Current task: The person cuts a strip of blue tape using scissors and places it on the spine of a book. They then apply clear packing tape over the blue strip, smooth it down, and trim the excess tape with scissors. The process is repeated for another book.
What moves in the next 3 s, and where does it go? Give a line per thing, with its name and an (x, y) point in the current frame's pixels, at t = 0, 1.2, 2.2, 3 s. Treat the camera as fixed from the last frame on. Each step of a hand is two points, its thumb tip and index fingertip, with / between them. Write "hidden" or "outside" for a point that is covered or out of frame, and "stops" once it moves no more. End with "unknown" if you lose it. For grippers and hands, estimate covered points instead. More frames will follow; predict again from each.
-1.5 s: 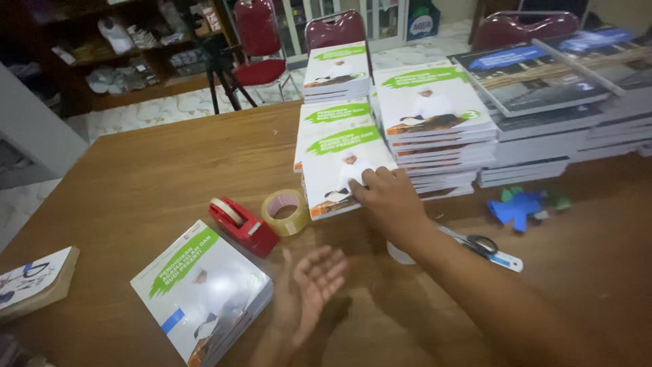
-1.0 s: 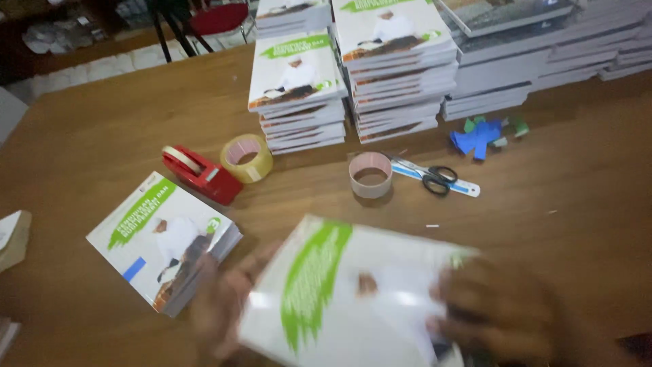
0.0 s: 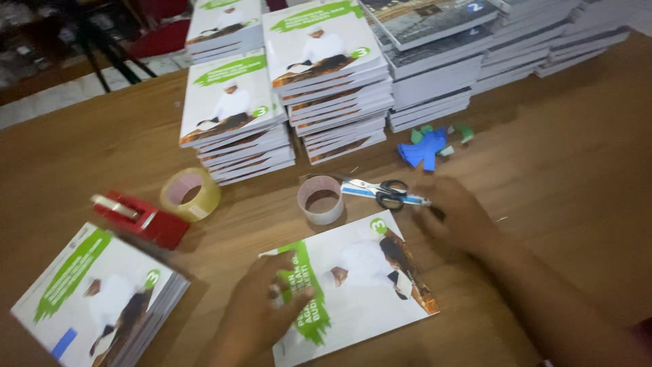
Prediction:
white and green textbook: (348, 288) (372, 264) stops
blue tape strip: hidden (450, 131) (439, 159) (351, 167)
left hand: (307, 294)/(295, 260) (440, 189)/(423, 155) (416, 168)/(412, 159) (358, 206)/(354, 167)
right hand: (417, 210)/(412, 191) (474, 135)/(473, 140) (465, 155)/(460, 152) (392, 196)/(389, 185)

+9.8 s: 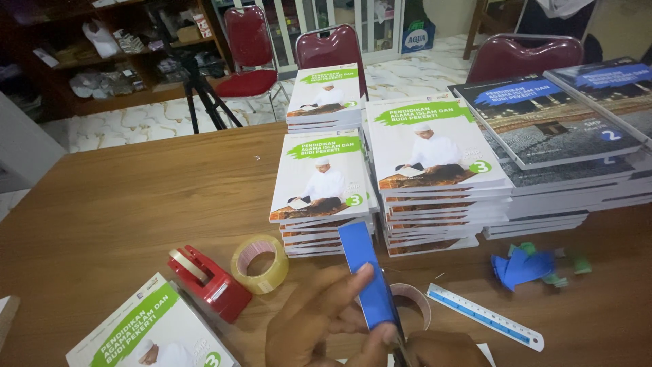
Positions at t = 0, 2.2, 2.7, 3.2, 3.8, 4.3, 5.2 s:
blue tape strip: (367, 276) (368, 279) (379, 314) (395, 323) (394, 277) (349, 256) (352, 260)
black-handled scissors: (398, 336) hidden (541, 280) (504, 278) (449, 282) (395, 303) (390, 330)
left hand: (395, 333)/(369, 281) (396, 332)/(371, 277) (393, 340)/(389, 318) (395, 338)/(390, 314) (399, 308)/(387, 305) (365, 299)/(360, 274) (372, 313)/(365, 276)

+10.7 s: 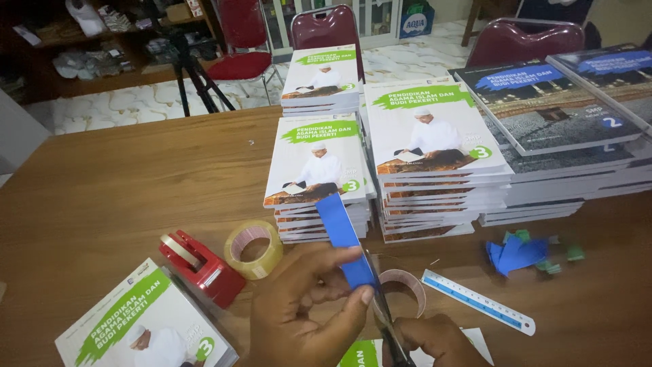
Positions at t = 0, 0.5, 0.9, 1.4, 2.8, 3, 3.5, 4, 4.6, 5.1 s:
blue tape strip: (346, 244) (349, 241) (366, 252) (370, 254) (382, 259) (385, 260) (392, 263) (392, 268) (397, 274) (396, 274)
black-handled scissors: (383, 312) (382, 307) (388, 306) (391, 305) (394, 295) (396, 295) (402, 293) (401, 292) (408, 295) (406, 294)
left hand: (365, 299)/(358, 256) (366, 298)/(349, 248) (378, 308)/(364, 254) (385, 312)/(368, 258) (396, 316)/(382, 261) (395, 319)/(385, 264) (400, 324)/(394, 270) (399, 322)/(389, 263) (408, 333)/(395, 259) (405, 332)/(393, 258)
right hand: outside/(395, 366) (389, 366)/(395, 364) (390, 364)/(392, 357) (388, 360)/(388, 345) (392, 352)/(408, 348) (389, 350)/(404, 345) (397, 331)/(395, 333) (399, 340)/(384, 316) (395, 334)/(397, 335) (401, 335)/(396, 333)

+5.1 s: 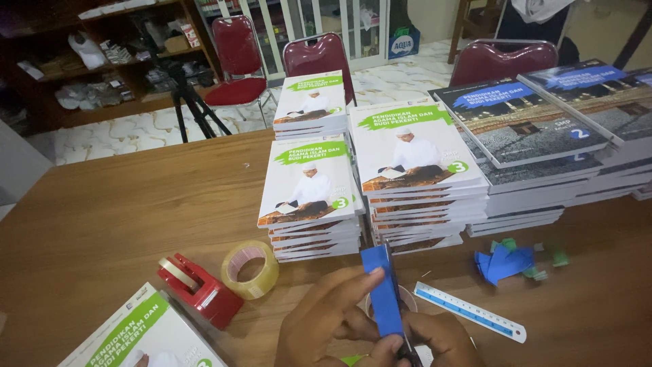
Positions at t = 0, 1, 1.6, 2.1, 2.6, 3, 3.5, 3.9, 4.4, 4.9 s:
blue tape strip: (383, 292) (384, 293) (388, 296) outside outside outside outside outside outside outside
black-handled scissors: (400, 311) (402, 315) (412, 273) (475, 285) (461, 276) stops
blue and white ruler: (470, 312) (470, 312) (470, 312) (470, 312) (470, 312) (512, 348) (526, 366) outside outside outside
left hand: (394, 349)/(379, 277) (397, 352)/(382, 281) (399, 358)/(383, 281) outside outside outside outside outside outside outside
right hand: (396, 353)/(391, 351) (393, 346)/(387, 349) (408, 309)/(404, 266) (506, 322)/(502, 305) (510, 331)/(515, 323) outside/(542, 366) outside/(536, 366) outside outside outside

